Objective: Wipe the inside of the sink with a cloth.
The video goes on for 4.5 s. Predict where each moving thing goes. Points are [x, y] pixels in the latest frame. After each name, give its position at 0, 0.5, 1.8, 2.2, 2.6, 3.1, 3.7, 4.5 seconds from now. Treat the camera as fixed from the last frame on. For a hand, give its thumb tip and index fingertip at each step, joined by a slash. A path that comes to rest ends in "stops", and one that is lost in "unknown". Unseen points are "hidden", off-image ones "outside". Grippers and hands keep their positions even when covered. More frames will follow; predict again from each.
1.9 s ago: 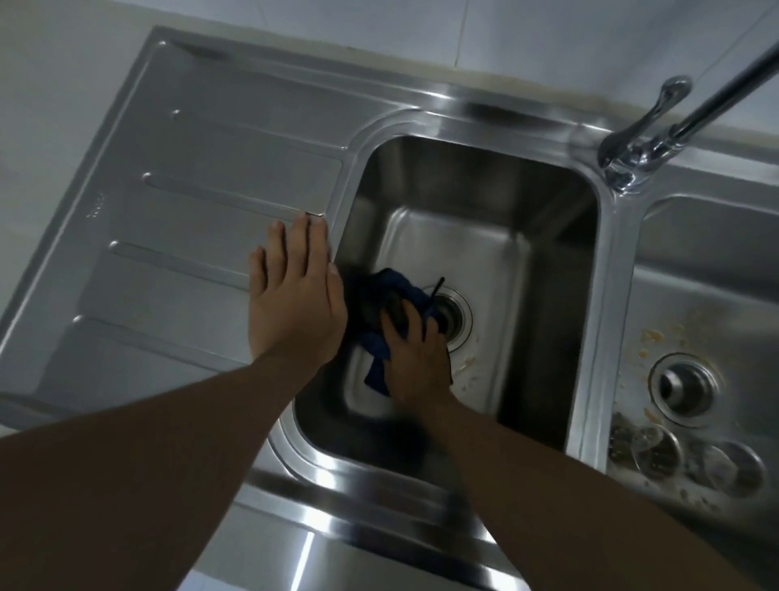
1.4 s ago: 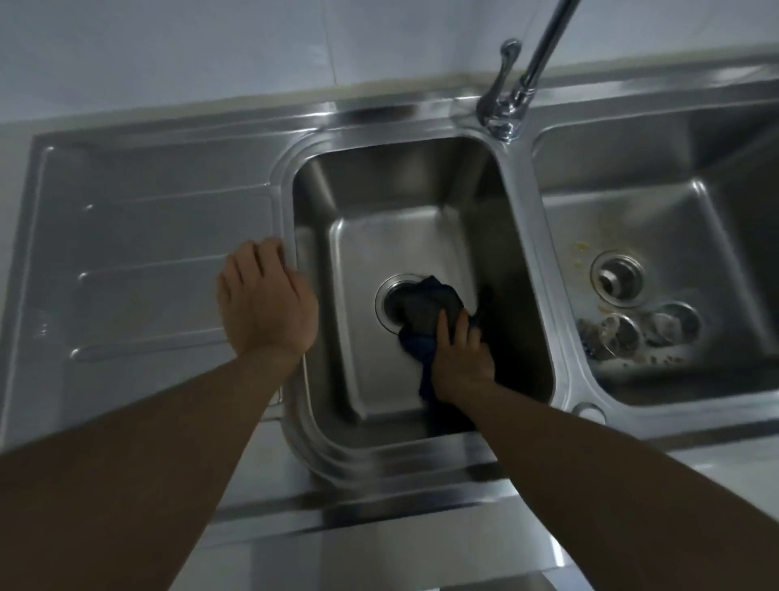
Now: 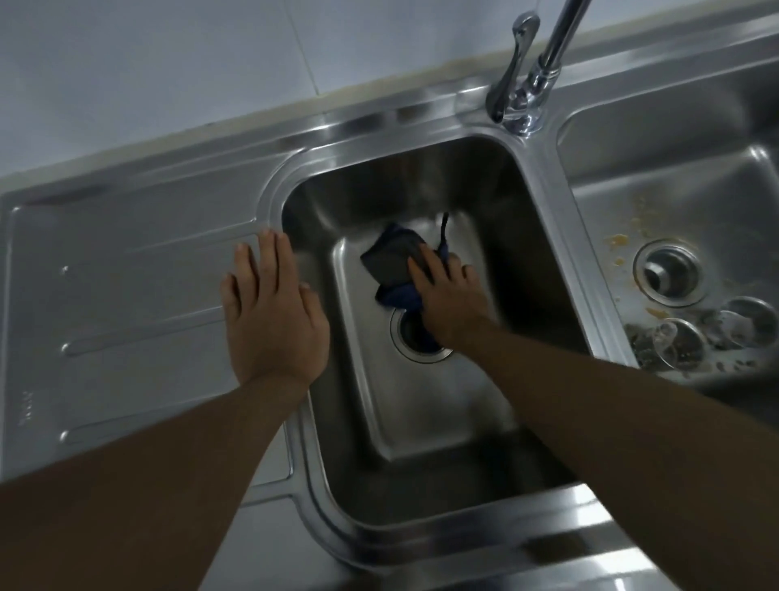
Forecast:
blue and grey cloth: [397, 268] [385, 285] [407, 256] [451, 286] [452, 386] [449, 439] [414, 462] [463, 430]
left hand: [300, 286]/[273, 239] [299, 287]/[273, 239] [298, 290]/[275, 239] [297, 289]/[275, 240] [294, 311]/[281, 280] [303, 372]/[280, 320] stops
right hand: [425, 310]/[417, 256] [418, 316]/[401, 267] [432, 295]/[423, 241] [460, 308]/[473, 266] [456, 423]/[465, 401] [469, 439]/[478, 430] [411, 475]/[424, 460] [485, 431]/[468, 393]

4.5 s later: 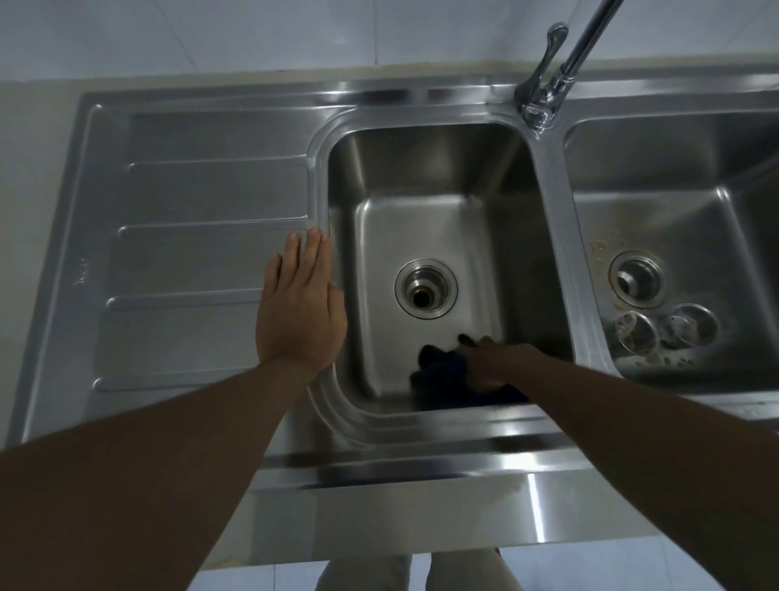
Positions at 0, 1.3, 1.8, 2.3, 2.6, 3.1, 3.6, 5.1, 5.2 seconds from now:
blue and grey cloth: [447, 375] [522, 401] [555, 279] [543, 185] [536, 153] [547, 242] [564, 320] [712, 397] [752, 391]
left hand: [327, 284]/[319, 237] [414, 379]/[393, 335] [487, 388]/[442, 331] [492, 395]/[451, 335] [492, 394]/[454, 334] [488, 395]/[453, 336] [482, 392]/[449, 333] [604, 327]/[583, 279] [603, 327]/[582, 279]
right hand: [466, 375]/[455, 347] [547, 445]/[519, 397] [544, 309]/[549, 261] [541, 198]/[555, 158] [534, 174]/[545, 141] [545, 257]/[543, 219] [560, 349]/[553, 311] [731, 407]/[696, 387] [777, 397]/[741, 380]

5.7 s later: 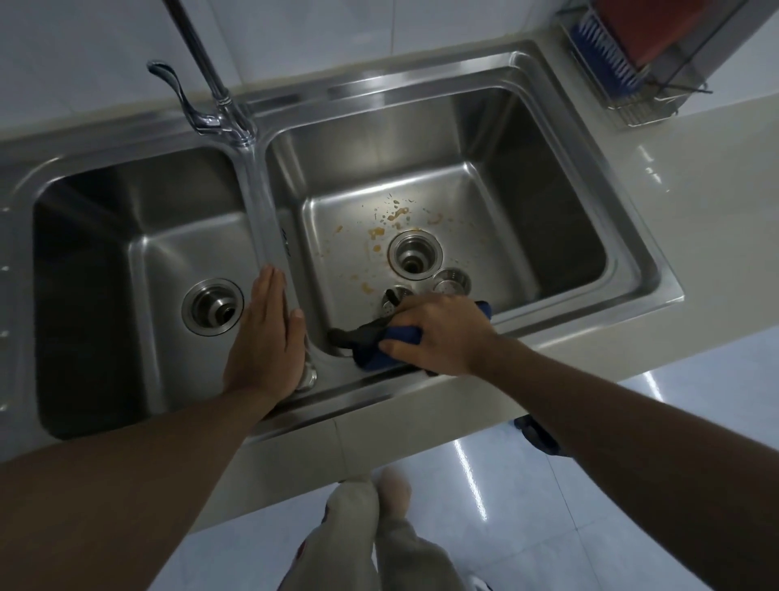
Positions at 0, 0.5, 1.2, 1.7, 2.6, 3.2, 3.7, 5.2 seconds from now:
blue and grey cloth: [389, 341] [425, 324] [576, 171] [553, 173] [489, 56] [403, 87] [352, 150] [456, 150]
left hand: [294, 307]/[277, 271] [354, 317]/[342, 282] [481, 294]/[441, 260] [462, 277]/[422, 238] [313, 212]/[276, 183] [312, 215]/[274, 175] [301, 216]/[262, 173] [313, 222]/[266, 175]
right hand: [384, 338]/[391, 339] [423, 329]/[426, 324] [559, 186]/[562, 162] [536, 193]/[532, 175] [496, 40]/[499, 33] [400, 106]/[393, 81] [359, 165]/[337, 158] [472, 170]/[461, 146]

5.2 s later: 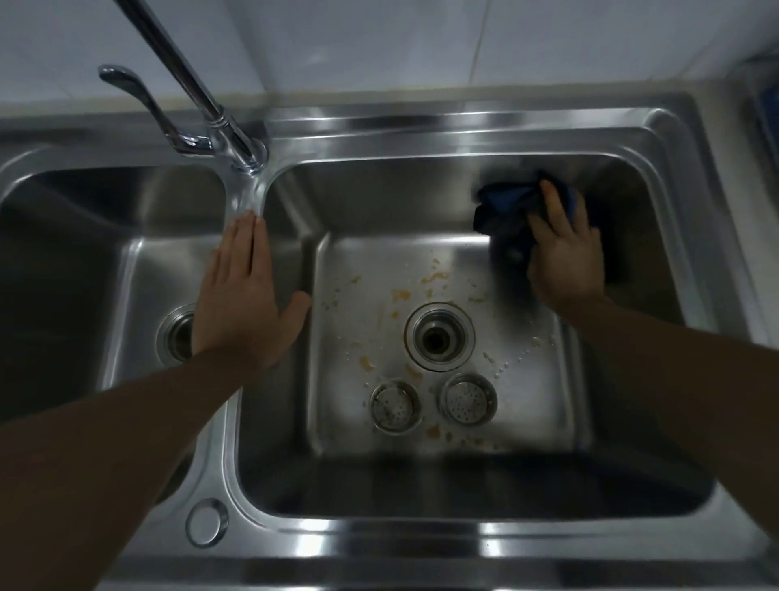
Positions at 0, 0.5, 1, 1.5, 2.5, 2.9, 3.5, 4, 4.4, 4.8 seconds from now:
blue and grey cloth: [529, 219] [396, 273] [327, 295] [344, 306] [481, 250] [349, 346] [342, 288] [299, 263] [359, 261] [349, 340]
left hand: [300, 295]/[255, 221] [292, 287]/[255, 220] [276, 282]/[253, 216] [276, 276]/[252, 215] [267, 281]/[252, 217] [269, 276]/[252, 216] [270, 270]/[252, 217] [265, 261]/[250, 215] [270, 267]/[254, 217] [268, 267]/[254, 216]
right hand: [545, 252]/[538, 216] [395, 286]/[403, 264] [340, 322]/[327, 294] [371, 323]/[348, 298] [464, 269]/[481, 243] [362, 358]/[339, 352] [355, 301]/[345, 278] [303, 251]/[299, 236] [369, 265]/[357, 246] [375, 348]/[349, 337]

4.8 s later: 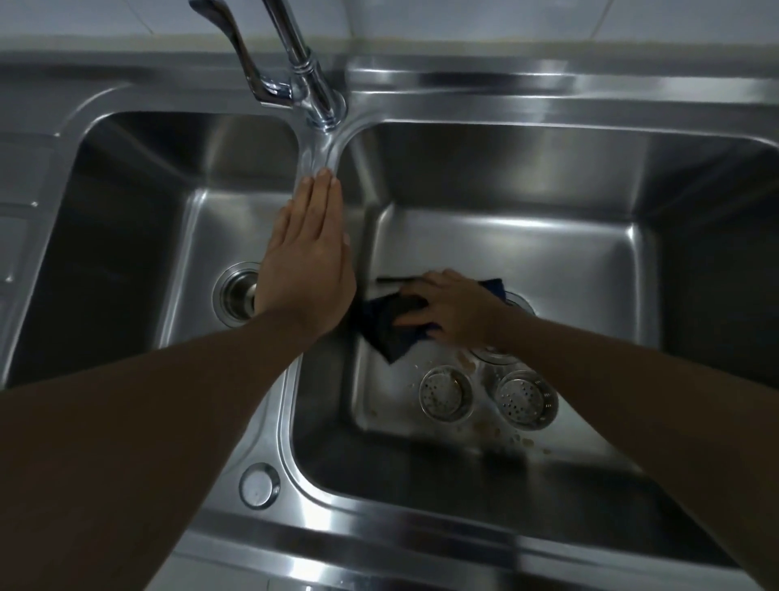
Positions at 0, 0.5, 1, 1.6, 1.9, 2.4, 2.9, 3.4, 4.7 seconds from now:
blue and grey cloth: [408, 320] [460, 341] [524, 257] [589, 285] [602, 298] [602, 298] [602, 298] [602, 298] [591, 310]
metal strainer basket: [446, 394] [446, 394] [446, 394] [446, 394] [446, 394] [441, 363] [443, 251] stops
right hand: [428, 331]/[402, 315] [487, 347]/[464, 344] [533, 275]/[524, 240] [584, 313]/[590, 273] [515, 336]/[512, 303] [452, 341]/[480, 356] [463, 242]/[470, 270] [476, 365]/[515, 361] [526, 278]/[548, 256]

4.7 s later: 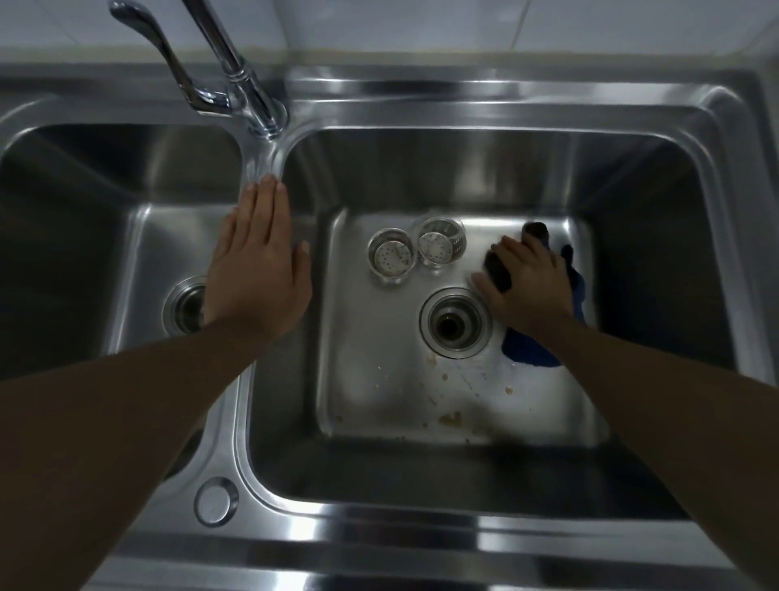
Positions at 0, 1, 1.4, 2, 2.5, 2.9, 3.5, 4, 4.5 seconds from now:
blue and grey cloth: [536, 299] [381, 378] [348, 380] [359, 404] [538, 338] [484, 416] [434, 437] [366, 347] [425, 388]
left hand: [297, 245]/[273, 186] [300, 242]/[273, 183] [295, 237]/[273, 182] [291, 236]/[272, 183] [304, 240]/[271, 186] [331, 290]/[293, 239] [302, 386]/[264, 331] stops
right hand: [476, 273]/[496, 252] [376, 406]/[352, 378] [342, 404]/[324, 366] [369, 423]/[335, 401] [527, 346]/[519, 308] [483, 417]/[455, 395] [428, 438]/[393, 425] [339, 366]/[345, 318] [418, 403]/[396, 375]

